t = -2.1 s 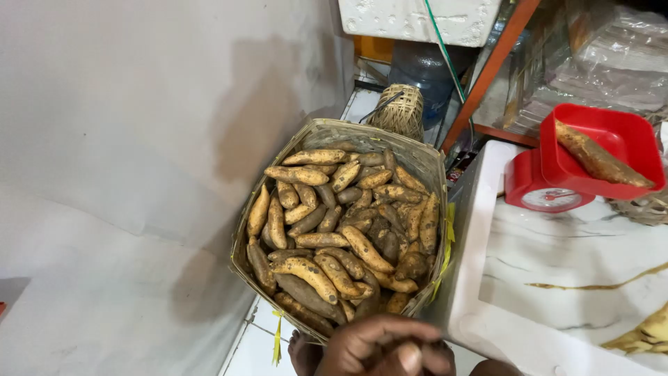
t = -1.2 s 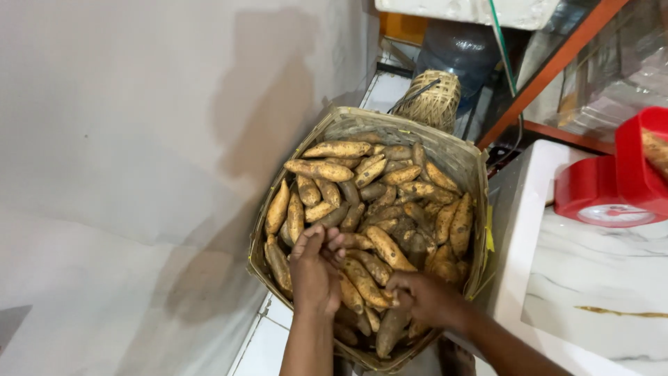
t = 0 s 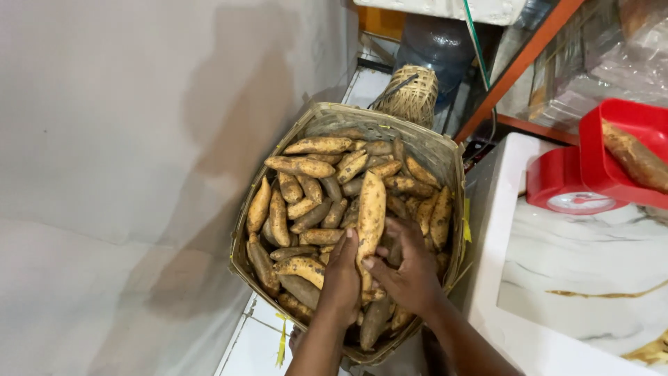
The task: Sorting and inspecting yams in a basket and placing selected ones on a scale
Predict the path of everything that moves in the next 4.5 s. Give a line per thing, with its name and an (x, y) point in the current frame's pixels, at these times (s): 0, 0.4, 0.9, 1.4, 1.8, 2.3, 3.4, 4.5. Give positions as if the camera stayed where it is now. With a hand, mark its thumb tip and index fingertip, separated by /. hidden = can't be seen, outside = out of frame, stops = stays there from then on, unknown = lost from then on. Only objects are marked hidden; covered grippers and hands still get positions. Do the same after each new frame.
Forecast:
long pale orange yam with dark spots: (371, 225) (408, 237) (408, 243) (403, 245) (411, 242) (408, 249) (410, 246) (415, 244)
left hand: (354, 227)/(372, 226) (392, 246)/(401, 246) (416, 269)/(398, 255) (404, 276)/(385, 243) (419, 283)/(398, 248) (415, 290)/(405, 263) (419, 276)/(404, 250) (403, 254)/(407, 239)
right hand: (367, 257)/(383, 220) (430, 214)/(388, 231) (434, 207)/(393, 227) (395, 225)/(396, 218) (409, 218)/(396, 215) (397, 227)/(410, 220) (432, 204)/(400, 224) (410, 226)/(401, 219)

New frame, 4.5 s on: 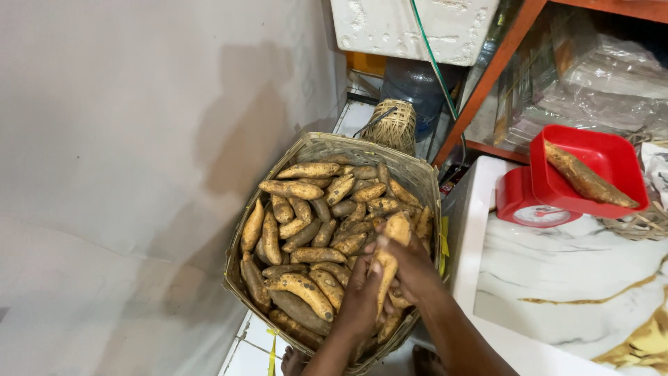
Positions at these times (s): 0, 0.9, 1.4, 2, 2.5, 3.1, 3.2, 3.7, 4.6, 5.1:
long pale orange yam with dark spots: (390, 256) (387, 253) (386, 247) (386, 254) (385, 249) (383, 270) (389, 275) (381, 270) (389, 247) (395, 257)
left hand: (377, 264)/(383, 252) (380, 272)/(380, 263) (387, 269)/(382, 259) (396, 286)/(392, 258) (396, 286)/(376, 256) (376, 277)/(394, 290) (378, 279)/(401, 297) (363, 256)/(396, 279) (376, 272)/(374, 267) (391, 277)/(381, 265)
right hand: (384, 240)/(377, 234) (397, 221)/(377, 239) (373, 241)/(375, 226) (372, 247)/(377, 234) (367, 244)/(385, 227) (381, 254)/(370, 247) (394, 239)/(383, 240) (375, 250)/(366, 247) (376, 243)/(377, 232) (419, 217)/(390, 237)

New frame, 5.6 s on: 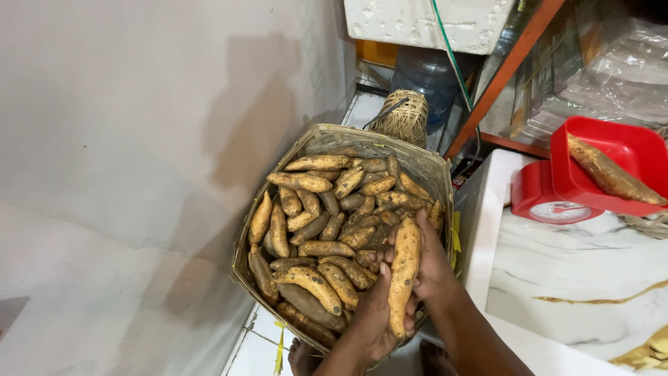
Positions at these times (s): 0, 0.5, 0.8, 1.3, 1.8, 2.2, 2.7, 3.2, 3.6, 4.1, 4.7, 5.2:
long pale orange yam with dark spots: (404, 272) (394, 264) (397, 247) (407, 253) (389, 257) (392, 258) (394, 268) (394, 253) (402, 264) (399, 255) (404, 257) (384, 240)
left hand: (380, 264)/(414, 283) (379, 260)/(402, 269) (388, 260)/(393, 248) (411, 280)/(397, 266) (369, 254)/(396, 268) (373, 256)/(400, 270) (377, 256)/(407, 286) (375, 259)/(396, 268) (402, 268)/(413, 270) (406, 293)/(389, 252) (403, 296)/(389, 240) (364, 266)/(346, 221)
right hand: (419, 216)/(389, 241) (398, 222)/(376, 249) (394, 227)/(384, 229) (427, 203)/(400, 234) (367, 259)/(391, 220) (385, 238)/(395, 220) (404, 214)/(385, 239) (383, 231)/(379, 234) (411, 218)/(392, 225) (404, 220)/(380, 239) (417, 209)/(399, 225) (400, 226)/(392, 224)

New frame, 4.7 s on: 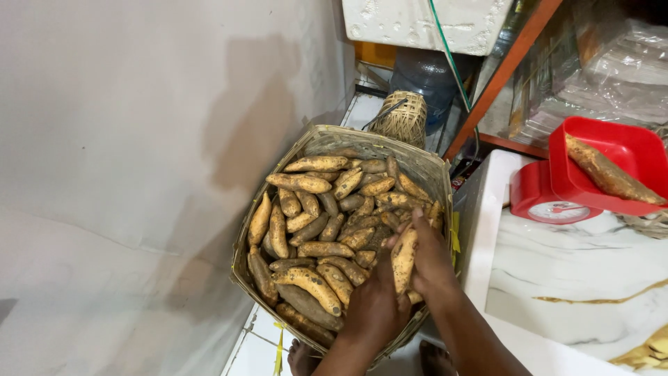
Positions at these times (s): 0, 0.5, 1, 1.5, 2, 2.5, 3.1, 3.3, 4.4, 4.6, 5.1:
long pale orange yam with dark spots: (404, 258) (384, 240) (351, 237) (352, 255) (356, 250) (356, 247) (351, 250) (352, 258) (354, 255) (358, 257) (354, 261)
left hand: (403, 297)/(389, 241) (364, 266)/(345, 222) (357, 234)/(323, 207) (356, 230)/(358, 239) (364, 235)/(357, 231) (374, 242)/(351, 228) (363, 232)/(349, 222) (349, 227)/(358, 241) (352, 226)/(360, 240) (348, 223)/(362, 236) (332, 217)/(355, 238)
right hand: (417, 209)/(398, 226) (400, 227)/(392, 224) (360, 284)/(375, 252) (356, 308)/(355, 264) (364, 307)/(355, 293) (357, 298)/(356, 259) (346, 297)/(350, 271) (350, 313)/(341, 279) (353, 303)/(357, 277) (359, 309)/(353, 300) (351, 309)/(350, 274)

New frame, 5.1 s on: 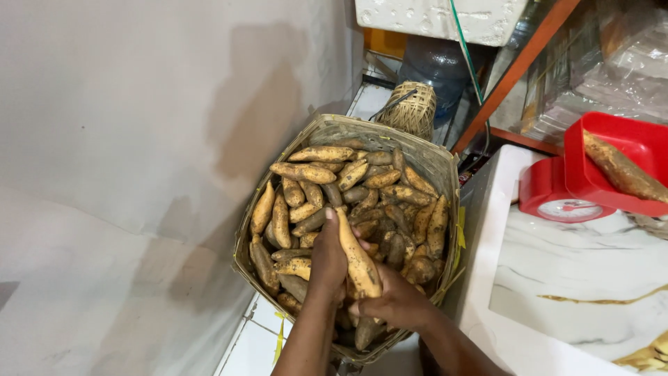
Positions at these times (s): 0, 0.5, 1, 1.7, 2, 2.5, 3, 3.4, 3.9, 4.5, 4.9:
long pale orange yam with dark spots: (358, 257) (357, 260) (365, 247) (364, 242) (358, 257) (361, 247) (363, 252) (351, 265) (361, 246) (360, 262) (360, 250)
left hand: (337, 212)/(360, 233) (349, 215)/(361, 233) (388, 242)/(367, 231) (388, 240)/(364, 226) (330, 210)/(364, 236) (365, 224)/(370, 234) (384, 241)/(366, 232) (326, 210)/(353, 238) (383, 237)/(368, 237) (341, 217)/(354, 226) (364, 224)/(362, 229)
right hand: (353, 306)/(353, 269) (352, 305)/(360, 264) (363, 295)/(364, 271) (361, 292)/(368, 262) (354, 305)/(357, 260) (359, 308)/(353, 275) (359, 303)/(364, 268) (350, 313)/(353, 275) (362, 297)/(365, 262) (360, 307)/(360, 286) (357, 303)/(360, 267)

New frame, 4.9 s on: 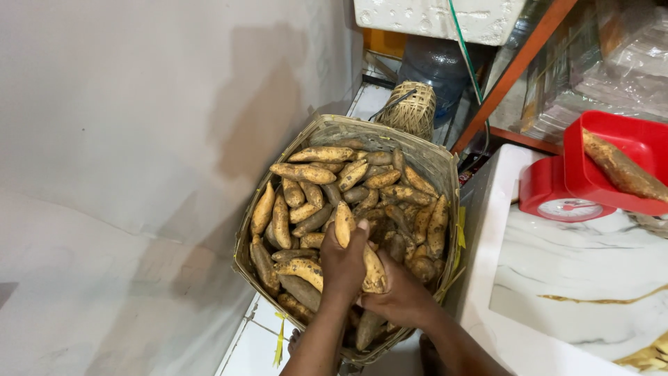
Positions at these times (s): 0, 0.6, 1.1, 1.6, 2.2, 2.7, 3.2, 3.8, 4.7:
long pale orange yam with dark spots: (360, 249) (361, 253) (364, 246) (364, 256) (349, 264) (361, 245) (356, 260) (361, 255) (365, 254)
left hand: (364, 222)/(362, 227) (372, 228)/(347, 221) (388, 241)/(354, 224) (357, 217)/(365, 228) (315, 208)/(344, 232) (379, 233)/(369, 234) (337, 213)/(352, 230) (342, 211)/(360, 241) (346, 214)/(342, 213)
right hand: (358, 301)/(360, 265) (363, 306)/(370, 260) (362, 296)/(368, 268) (362, 309)/(358, 286) (355, 313)/(355, 267) (360, 300)/(374, 252) (362, 303)/(372, 269) (367, 302)/(378, 252) (370, 304)/(363, 279)

